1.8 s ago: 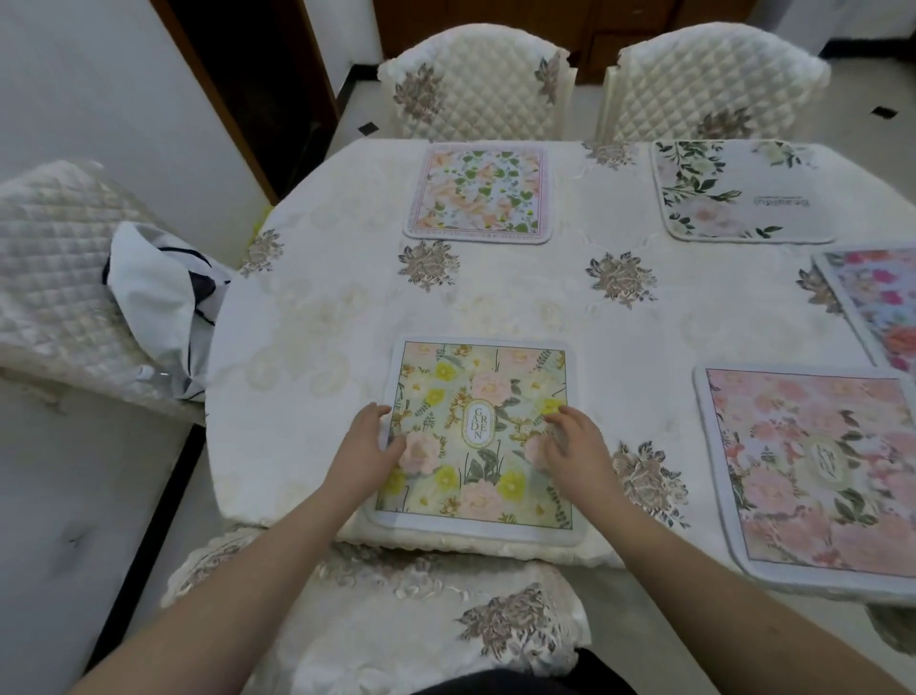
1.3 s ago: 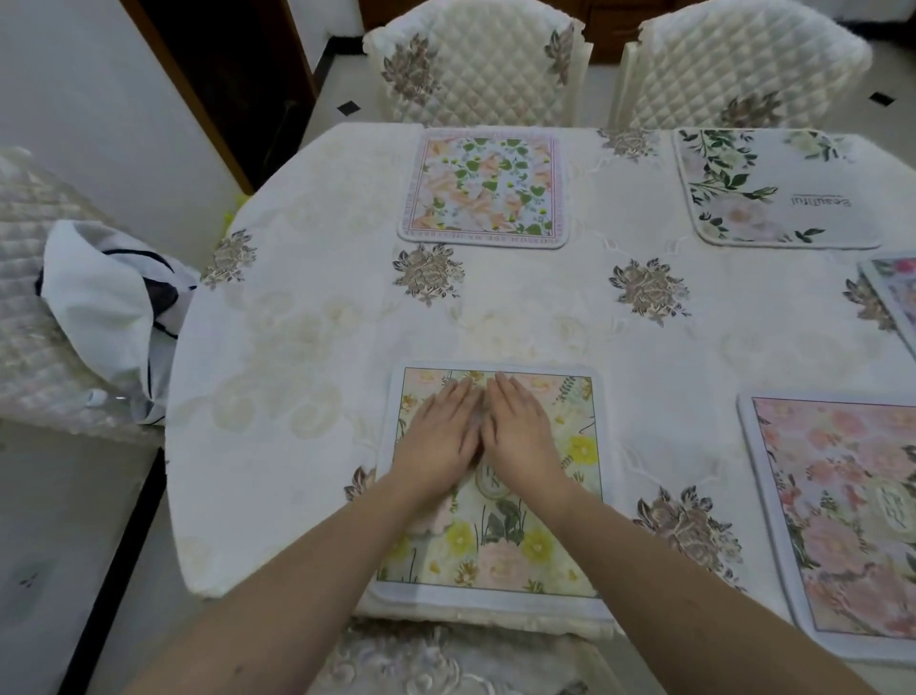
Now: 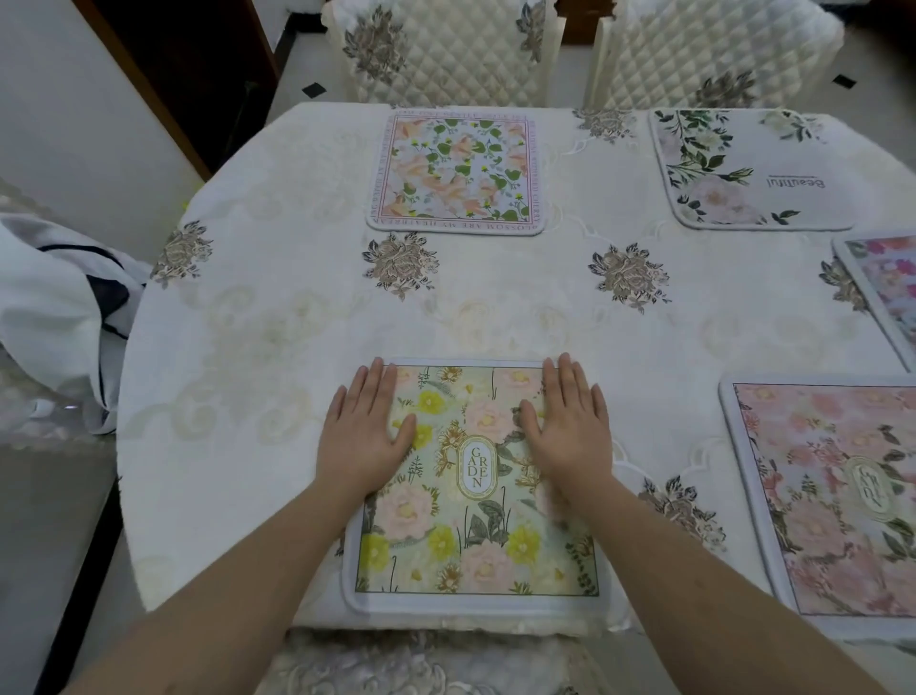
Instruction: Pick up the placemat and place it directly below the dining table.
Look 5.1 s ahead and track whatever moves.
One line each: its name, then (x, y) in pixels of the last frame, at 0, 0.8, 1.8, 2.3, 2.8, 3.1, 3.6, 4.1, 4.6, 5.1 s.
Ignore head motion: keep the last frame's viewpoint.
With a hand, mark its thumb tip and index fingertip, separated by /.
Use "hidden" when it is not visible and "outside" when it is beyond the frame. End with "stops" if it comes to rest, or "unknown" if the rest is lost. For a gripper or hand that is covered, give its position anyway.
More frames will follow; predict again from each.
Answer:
left hand: (408, 414)/(387, 364) (461, 467)/(455, 421) (401, 509)/(388, 449) (422, 513)/(406, 457) (461, 540)/(446, 480) (446, 558)/(444, 491) (385, 561)/(392, 493) (364, 549)/(356, 495) (562, 624)/(561, 533) outside/(819, 627)
right hand: (530, 401)/(554, 358) (470, 463)/(476, 421) (543, 498)/(557, 447) (491, 543)/(494, 486) (469, 550)/(468, 492) (497, 554)/(491, 499) (538, 549)/(545, 489) (570, 581)/(591, 539) (637, 640)/(672, 570) outside

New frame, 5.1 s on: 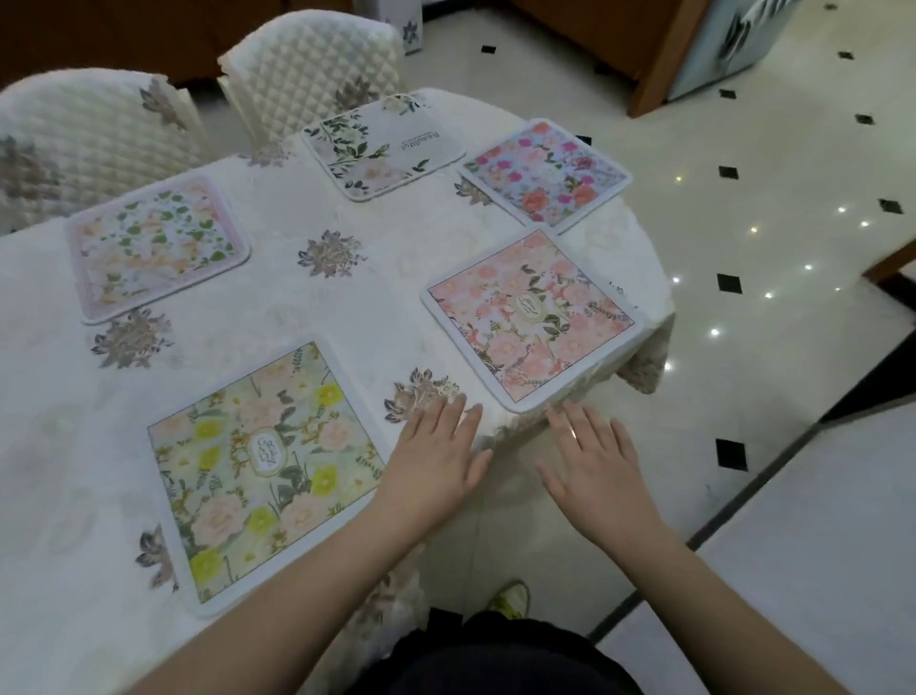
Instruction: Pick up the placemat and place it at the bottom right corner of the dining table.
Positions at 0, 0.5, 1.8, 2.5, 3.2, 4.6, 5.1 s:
left hand: (486, 445)/(476, 395) (603, 402)/(587, 354) (849, 281)/(850, 251) (878, 209)/(858, 191) (852, 137)/(827, 125) (718, 64)/(698, 48) (652, 59)/(629, 48)
right hand: (540, 458)/(554, 410) (639, 412)/(662, 367) (884, 327)/(915, 308) (906, 241)/outside (867, 169)/(874, 146) (749, 65)/(738, 49) (672, 52)/(657, 39)

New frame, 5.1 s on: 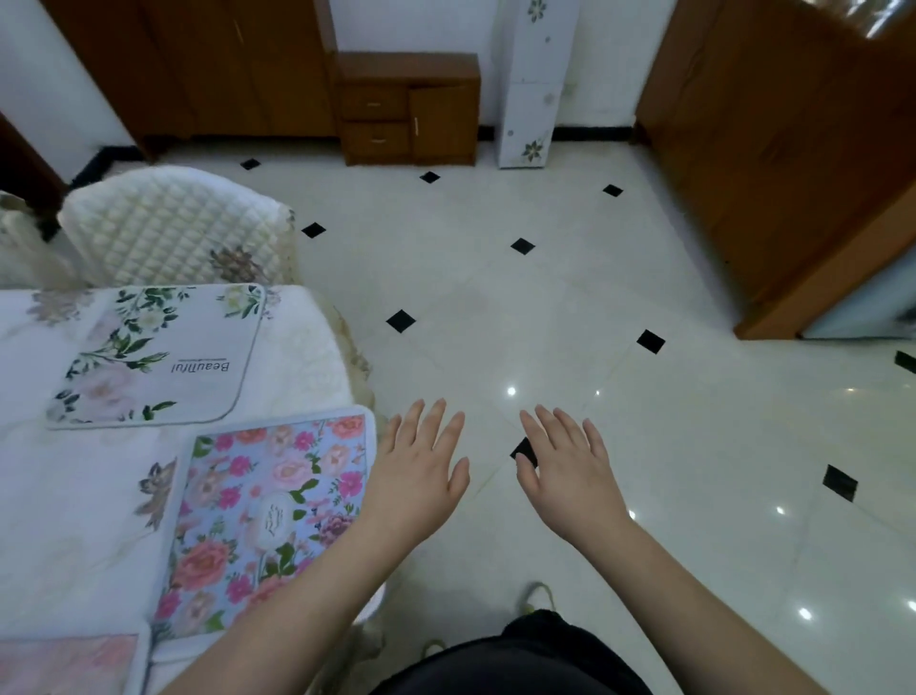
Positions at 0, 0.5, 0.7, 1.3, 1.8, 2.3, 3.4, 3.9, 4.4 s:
blue placemat with pink flowers: (269, 527) (269, 527) (269, 527) (269, 527) (269, 527) (269, 527) (269, 527) (292, 508) (320, 490)
left hand: (463, 453)/(456, 406) (453, 373)/(428, 353) (430, 387)/(401, 355) (309, 437)/(266, 425) (259, 504)/(209, 504) (283, 530)/(241, 536) (282, 571)/(239, 590) (271, 589)/(223, 623) (286, 565)/(218, 598)
right hand: (520, 450)/(527, 406) (500, 346)/(491, 313) (468, 342)/(453, 311) (334, 390)/(307, 362) (267, 447)/(237, 432) (285, 470)/(251, 471) (291, 450)/(260, 434) (285, 428)/(267, 413) (322, 420)/(292, 396)

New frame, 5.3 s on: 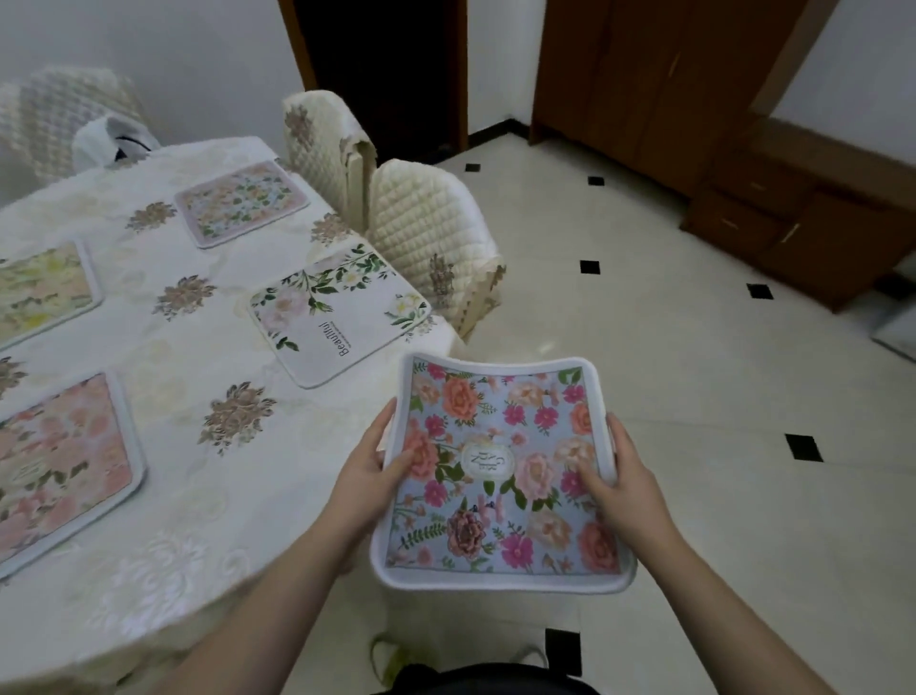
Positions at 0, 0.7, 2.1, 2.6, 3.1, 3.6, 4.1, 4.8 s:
blue placemat with pink flowers: (497, 469) (628, 406) (693, 227) (615, 157) (572, 115) (550, 78) (494, 76) (425, 70)
left hand: (418, 445)/(395, 396) (564, 361)/(541, 316) (644, 198)/(627, 167) (569, 136)/(554, 109) (528, 100)/(510, 80) (512, 68)/(494, 48) (458, 71)/(437, 53) (393, 63)/(368, 54)
right hand: (572, 456)/(595, 410) (719, 426)/(760, 392) (762, 231)/(785, 211) (672, 154)/(688, 132) (621, 105)/(631, 84) (586, 66)/(589, 49) (523, 61)/(521, 46) (450, 52)/(446, 38)

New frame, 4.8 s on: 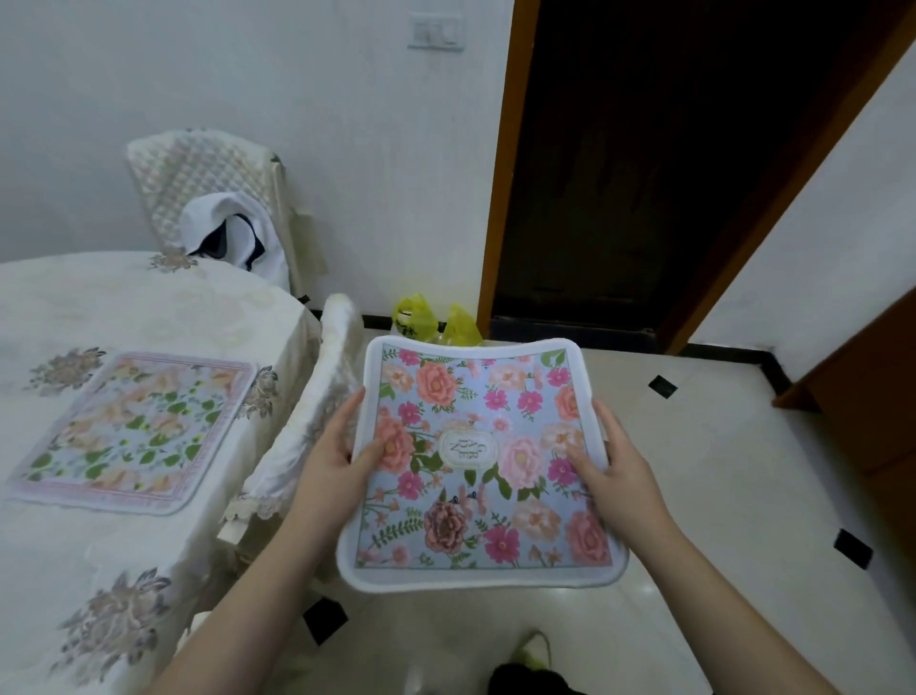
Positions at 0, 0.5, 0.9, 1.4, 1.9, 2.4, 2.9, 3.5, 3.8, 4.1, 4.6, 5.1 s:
blue placemat with pink flowers: (477, 459) (541, 346) (517, 293) (438, 243) (420, 215) (413, 184) (354, 180) (276, 183) (253, 186) (236, 183) (207, 204) (154, 236)
left hand: (393, 432)/(365, 385) (474, 326)/(451, 289) (454, 285)/(430, 252) (380, 241)/(357, 218) (370, 215)/(348, 194) (368, 193)/(340, 179) (311, 195)/(281, 189) (232, 215)/(197, 211) (213, 217)/(173, 227) (201, 219)/(166, 221) (171, 243)/(133, 244) (115, 275)/(75, 280)
right hand: (568, 442)/(590, 398) (604, 346)/(617, 314) (571, 290)/(576, 261) (488, 233)/(494, 207) (463, 208)/(466, 185) (442, 178)/(437, 160) (380, 171)/(373, 144) (298, 168)/(283, 141) (269, 173)/(251, 148) (248, 173)/(229, 153) (217, 187)/(198, 181) (177, 218)/(167, 216)

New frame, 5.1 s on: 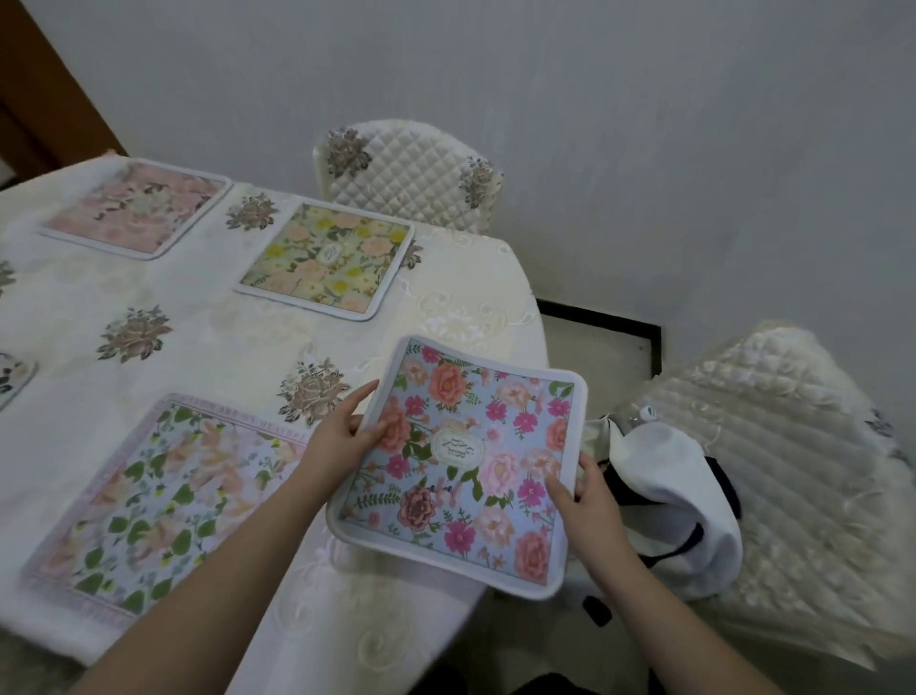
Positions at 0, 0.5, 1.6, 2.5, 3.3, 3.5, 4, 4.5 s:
blue placemat with pink flowers: (461, 459) (452, 417) (441, 404) stops
left hand: (389, 421)/(378, 380) (381, 387)/(368, 375) (348, 383)/(343, 381) (378, 409)/(357, 391) (378, 417)/(347, 401) (380, 417)/(347, 399) (366, 426)/(330, 406) (348, 439)/(311, 421)
right hand: (544, 473)/(556, 451) (519, 431)/(518, 426) (512, 430)/(524, 428) (407, 376)/(393, 367) (376, 387)/(359, 365) (384, 369)/(371, 343) (421, 346)/(414, 320) (471, 341)/(468, 317)

